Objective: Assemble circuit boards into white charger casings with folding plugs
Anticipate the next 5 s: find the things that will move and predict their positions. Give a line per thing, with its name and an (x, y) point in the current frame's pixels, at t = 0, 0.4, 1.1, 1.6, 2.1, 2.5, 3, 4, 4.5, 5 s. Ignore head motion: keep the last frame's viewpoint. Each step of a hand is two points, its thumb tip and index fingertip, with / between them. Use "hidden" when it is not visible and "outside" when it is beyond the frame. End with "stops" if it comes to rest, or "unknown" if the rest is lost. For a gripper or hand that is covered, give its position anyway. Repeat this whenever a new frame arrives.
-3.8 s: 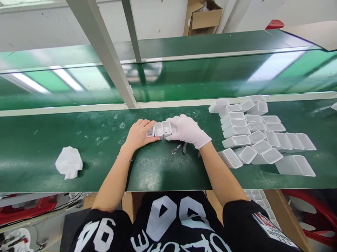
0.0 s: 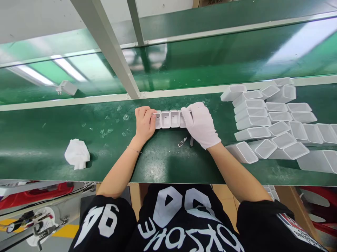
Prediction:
row of white charger casings: (171, 119) (168, 115) (165, 113) (164, 115) (164, 115) (164, 113) (166, 114) stops
left hand: (154, 117)/(157, 115) (155, 119)/(157, 114) (159, 122)/(158, 111) (154, 123)/(159, 110) (163, 122)/(159, 107) (162, 125)/(157, 106) (154, 122)/(151, 107) (152, 122)/(151, 105) (152, 121)/(148, 106) (152, 121)/(145, 107)
right hand: (183, 110)/(184, 115) (182, 115)/(177, 108) (176, 121)/(168, 110) (172, 123)/(167, 111) (172, 123)/(167, 110) (171, 124)/(167, 110) (173, 124)/(169, 111) (174, 124)/(169, 115) (188, 124)/(182, 106) (188, 124)/(184, 108)

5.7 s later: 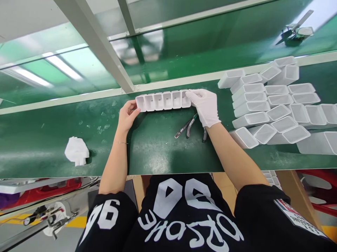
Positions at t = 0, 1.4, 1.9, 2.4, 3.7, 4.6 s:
circuit board with white plug cover: (295, 33) (295, 33) (295, 33) (295, 33) (295, 33) (173, 3)
left hand: (141, 109)/(141, 103) (142, 109)/(144, 105) (140, 108)/(142, 103) (140, 108)/(143, 104) (148, 110)/(137, 94) (148, 112)/(144, 98)
right hand: (186, 91)/(188, 96) (200, 82)/(196, 98) (196, 86)/(192, 98) (202, 86)/(188, 89) (193, 58)/(191, 55) outside

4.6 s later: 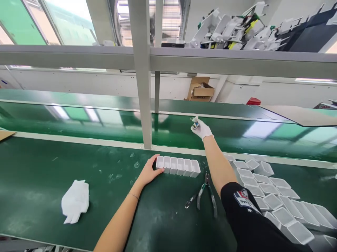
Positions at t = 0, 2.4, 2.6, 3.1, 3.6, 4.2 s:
white charger casing: (160, 163) (200, 177) (201, 177) (202, 177) (199, 171) (198, 166)
circuit board with white plug cover: (195, 123) (234, 197) (238, 198) (246, 197) (250, 195) (281, 193)
left hand: (162, 171)/(159, 157) (199, 178)/(216, 156) (201, 180)/(215, 156) (204, 181)/(216, 158) (202, 176)/(213, 158) (200, 170)/(210, 155)
right hand: (198, 114)/(195, 115) (237, 181)/(210, 184) (236, 185)/(215, 182) (225, 186)/(208, 179) (227, 185)/(213, 159) (197, 172)/(182, 145)

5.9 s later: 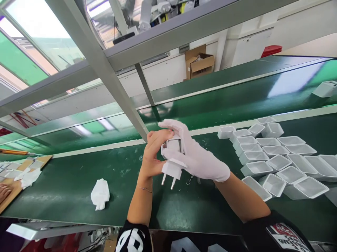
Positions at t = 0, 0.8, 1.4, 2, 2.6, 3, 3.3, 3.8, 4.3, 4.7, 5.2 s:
white charger casing: (172, 148) (166, 145) (170, 146) (165, 146) (170, 148) (169, 146) (169, 147) (165, 150) (167, 150) (170, 149) (170, 146)
left hand: (178, 157)/(174, 137) (178, 159)/(162, 136) (168, 150)/(170, 137) (176, 153)/(164, 134) (179, 155)/(167, 136) (168, 150)/(169, 137) (166, 149)/(171, 137) (167, 153)/(168, 140) (165, 151)/(166, 139) (168, 151)/(173, 141) (177, 154)/(170, 136)
right hand: (163, 152)/(161, 125) (179, 153)/(183, 160) (181, 148)/(190, 153) (184, 136)/(184, 145) (182, 140)/(183, 148) (180, 148)/(191, 154) (180, 145)/(187, 151) (174, 149)/(181, 154) (171, 137)/(181, 152) (178, 144)/(189, 150) (182, 133)/(184, 144)

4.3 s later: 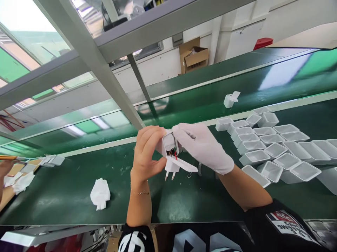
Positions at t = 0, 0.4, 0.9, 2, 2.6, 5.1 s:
white charger casing: (168, 144) (172, 143) (171, 140) (173, 141) (170, 141) (166, 171)
circuit board with white plug cover: (172, 156) (177, 154) (175, 152) (177, 153) (173, 153) (172, 183)
left hand: (166, 146)/(167, 132) (169, 146)/(175, 134) (179, 148)/(171, 130) (182, 152)/(172, 129) (182, 153)/(171, 129) (181, 189)/(167, 163)
right hand: (172, 130)/(183, 146) (179, 137)/(191, 143) (184, 126)/(186, 137) (177, 131)/(170, 139) (166, 134)/(158, 124) (193, 118)/(164, 137)

